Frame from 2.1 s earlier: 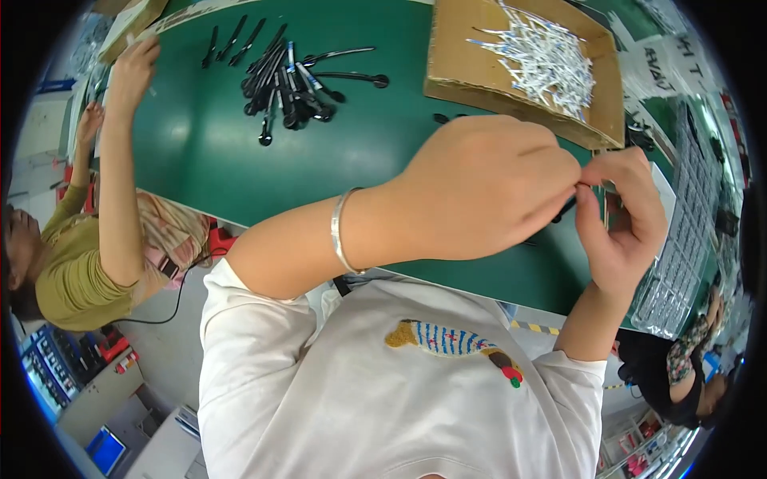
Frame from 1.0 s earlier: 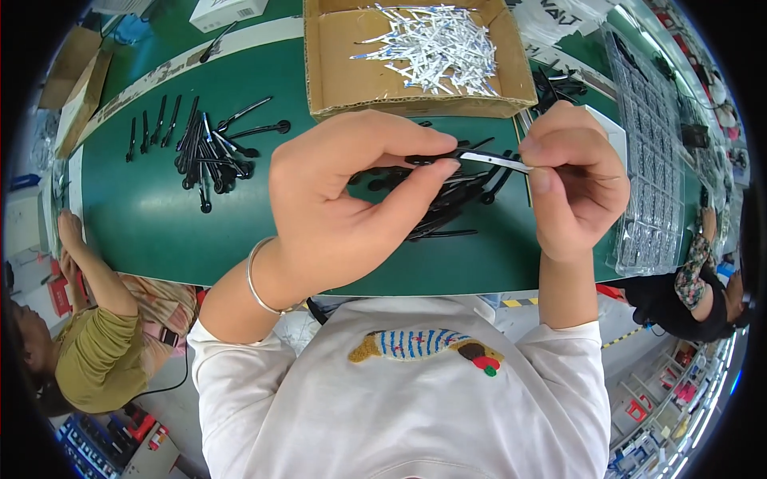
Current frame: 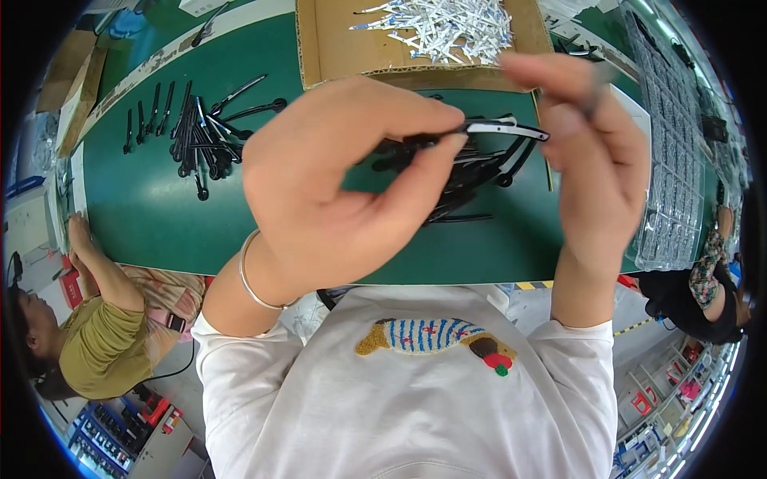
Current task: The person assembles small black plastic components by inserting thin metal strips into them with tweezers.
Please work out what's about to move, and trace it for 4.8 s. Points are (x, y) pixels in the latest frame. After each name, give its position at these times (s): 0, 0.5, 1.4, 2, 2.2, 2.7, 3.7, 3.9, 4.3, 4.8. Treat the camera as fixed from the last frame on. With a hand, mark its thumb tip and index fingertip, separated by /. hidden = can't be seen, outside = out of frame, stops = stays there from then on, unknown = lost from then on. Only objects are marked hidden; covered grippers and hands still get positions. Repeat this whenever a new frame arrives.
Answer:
metal tweezers: (587, 96) (636, 154) (561, 207) (554, 223) (561, 226) (556, 233) (637, 292) (579, 187) (597, 166) (581, 52)
curved black plastic component: (473, 129) (466, 116) (460, 125) (459, 133) (465, 134) (467, 132) (466, 123) (477, 121) (465, 107) (407, 63)
white backing paper strip: (503, 129) (493, 118) (488, 120) (486, 123) (488, 126) (494, 123) (491, 111) (490, 110) (488, 108) outside
left hand: (425, 140)/(433, 113) (406, 138)/(407, 103) (415, 158)/(413, 121) (419, 160)/(407, 131) (421, 162)/(416, 134) (422, 159)/(417, 131) (421, 148)/(434, 135) (438, 182)/(446, 142) (426, 141)/(435, 122) (367, 104)/(344, 63)
right hand: (562, 110)/(519, 84) (657, 185)/(658, 144) (562, 250)/(579, 210) (548, 255)/(573, 235) (555, 263)/(580, 227) (548, 262)/(571, 247) (592, 181)/(582, 164) (480, 150)/(500, 134) (506, 124)/(528, 116) (555, 28)/(540, 6)

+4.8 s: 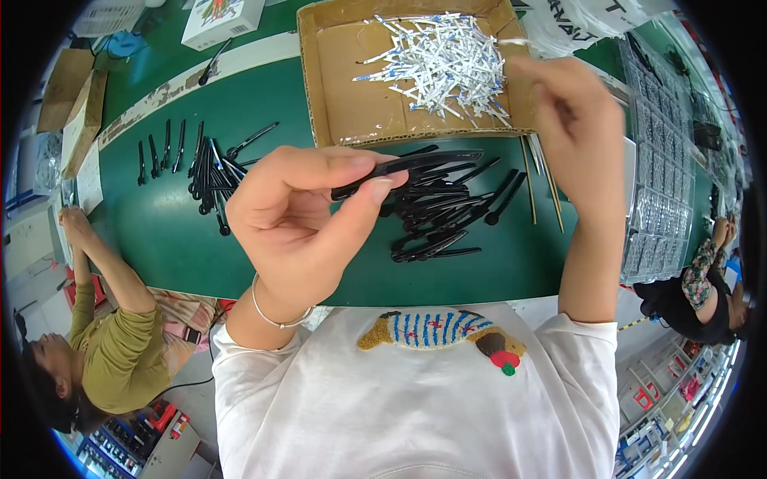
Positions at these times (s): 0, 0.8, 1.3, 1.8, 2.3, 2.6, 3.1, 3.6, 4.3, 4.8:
metal tweezers: (563, 111) (612, 152) (655, 175) (650, 133) (641, 183) (642, 187) (467, 211) (541, 234) (530, 221) (528, 220)
curved black plastic component: (407, 163) (414, 171) (412, 159) (405, 102) (420, 131) (425, 139) (437, 140) (427, 144) (435, 158) (434, 159)
thin silver metal strip: hidden hidden hidden (577, 134) (621, 162) (624, 163) (443, 157) (461, 170) (457, 163) (454, 161)
left hand: (377, 194)/(359, 167) (380, 194)/(366, 172) (382, 183)/(367, 160) (369, 119)/(370, 105) (388, 143)/(387, 129) (394, 149)/(390, 134) (403, 149)/(400, 133) (398, 168)/(388, 148) (405, 180)/(399, 159) (403, 181)/(399, 161)
right hand: (541, 87)/(528, 67) (596, 163)/(602, 156) (633, 156)/(633, 155) (618, 135)/(621, 121) (624, 169)/(626, 167) (628, 167)/(632, 168) (486, 176)/(484, 160) (488, 178)/(498, 167) (489, 164)/(499, 152) (492, 161)/(497, 150)

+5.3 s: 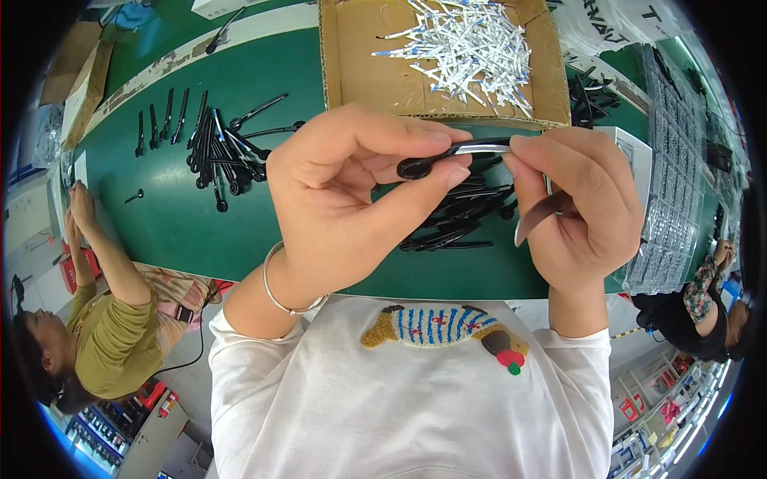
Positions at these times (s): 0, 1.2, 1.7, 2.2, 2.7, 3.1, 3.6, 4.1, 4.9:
metal tweezers: (551, 206) (604, 186) (586, 171) (561, 166) (573, 173) (598, 184) (561, 262) (564, 267) (570, 261)
curved black plastic component: (461, 148) (495, 182) (489, 185) (485, 181) (484, 171) (468, 188) (472, 213) (479, 218) (470, 207)
thin silver metal strip: (482, 148) (512, 185) (503, 184) hidden hidden hidden hidden hidden hidden
left hand: (440, 175)/(433, 150) (462, 198)/(482, 162) (473, 199)/(480, 180) (458, 199)/(463, 185) (466, 185)/(473, 166) (445, 193)/(452, 167) (443, 206)/(462, 183) (435, 209)/(468, 188) (429, 192)/(462, 172)
right hand: (517, 157)/(527, 143) (514, 207)/(536, 177) (517, 194)/(518, 164) (498, 185)/(490, 159) (502, 180)/(494, 163) (612, 159)/(580, 165) (545, 269)/(556, 259) (545, 269)/(556, 265) (552, 259)/(560, 247)

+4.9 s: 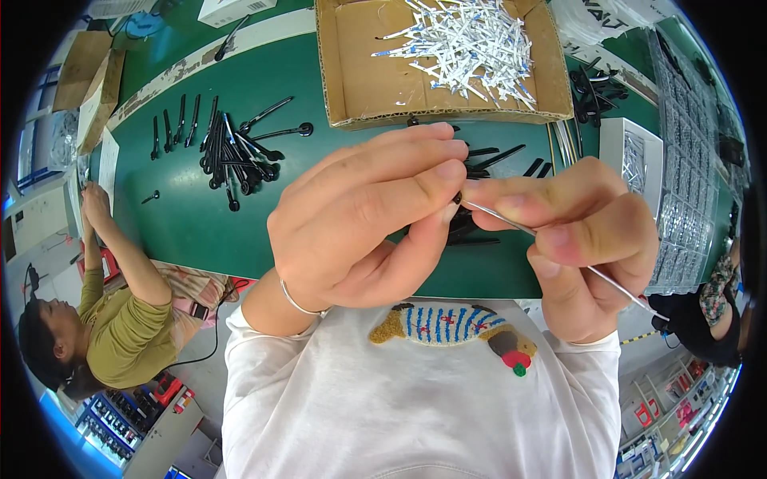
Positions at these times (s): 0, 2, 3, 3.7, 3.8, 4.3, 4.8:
metal tweezers: (561, 251) (541, 169) (517, 215) (522, 222) (523, 225) (509, 225) (497, 219)
curved black plastic component: (458, 199) (422, 169) (408, 212) (418, 233) (418, 236) (411, 256) (421, 231)
left hand: (419, 185)/(447, 163) (436, 188)/(452, 163) (449, 224)/(431, 194) (439, 215)/(444, 201) (436, 216)/(447, 205) (417, 212)/(443, 211) (430, 204)/(438, 189)
right hand: (541, 250)/(551, 238) (531, 212)/(516, 174) (526, 212)/(535, 195) (528, 215)/(544, 197) (528, 217)/(542, 202) (512, 236)/(523, 208) (522, 224)/(530, 207)

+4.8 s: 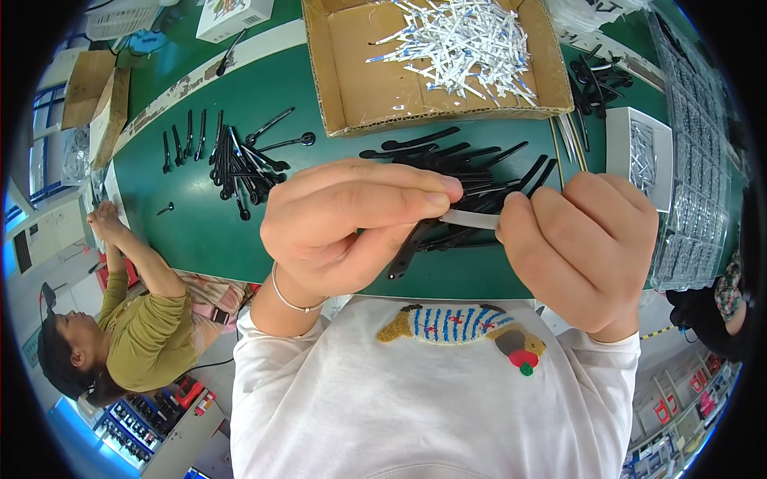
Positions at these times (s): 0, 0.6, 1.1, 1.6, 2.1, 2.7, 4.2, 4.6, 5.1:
metal tweezers: (494, 223) (555, 204) (501, 268) (562, 175) (565, 212) (524, 183) (694, 181) (678, 172) (583, 145)
curved black plastic component: (413, 239) (416, 251) (385, 222) (204, 141) hidden hidden hidden hidden hidden
curved black plastic component: (542, 178) (542, 178) (533, 185) (528, 189) (475, 136) (452, 170) (418, 134) (457, 130) (459, 146)
thin silver metal strip: hidden hidden hidden hidden hidden hidden (662, 167) (565, 163) (483, 148)
white backing paper strip: hidden hidden hidden hidden (477, 137) (462, 165) hidden hidden hidden
left hand: (422, 212)/(427, 196) (423, 214)/(434, 207) (395, 213)/(389, 205) (217, 152)/(215, 145) (437, 154)/(434, 113) (439, 179)/(439, 165) (398, 148)/(393, 122) (433, 156)/(423, 120) (430, 170)/(428, 140)
right hand: (522, 226)/(526, 210) (519, 203)/(540, 157) (484, 228)/(480, 217) (532, 160)/(531, 142) (499, 166)/(506, 147) (492, 166)/(481, 149) (671, 167)/(671, 160) (616, 167)/(619, 162) (522, 156)/(544, 146)

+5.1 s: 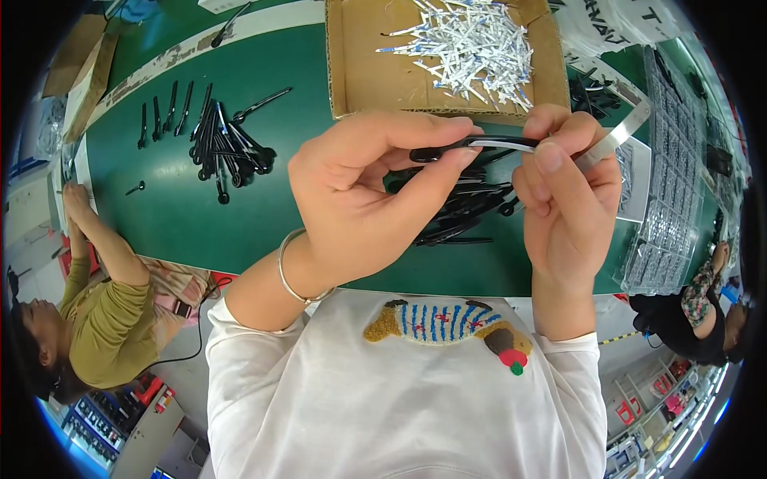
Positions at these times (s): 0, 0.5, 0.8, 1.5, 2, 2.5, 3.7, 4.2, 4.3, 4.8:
metal tweezers: (593, 153) (585, 155) (582, 173) (589, 160) (561, 157) (557, 159) (592, 167) (577, 199) (566, 221) (570, 256)
curved black plastic component: (473, 141) (476, 147) (462, 137) (491, 152) (486, 160) (488, 165) (479, 162) (467, 192) (470, 198) (476, 207)
left hand: (447, 160)/(453, 131) (448, 163)/(456, 135) (451, 150)/(444, 121) (457, 166)/(471, 144) (469, 173)/(474, 158) (468, 176)/(467, 174) (462, 168)/(478, 147) (444, 191)/(454, 167) (448, 198)/(457, 174) (451, 205)/(466, 179)
right hand: (539, 157)/(559, 150) (527, 152)/(551, 147) (515, 156)/(537, 142) (526, 155)/(546, 138) (508, 163)/(508, 147) (512, 161)/(515, 150) (531, 157)/(509, 140) (596, 217)/(601, 180) (566, 261)/(577, 213) (557, 270)/(561, 247)

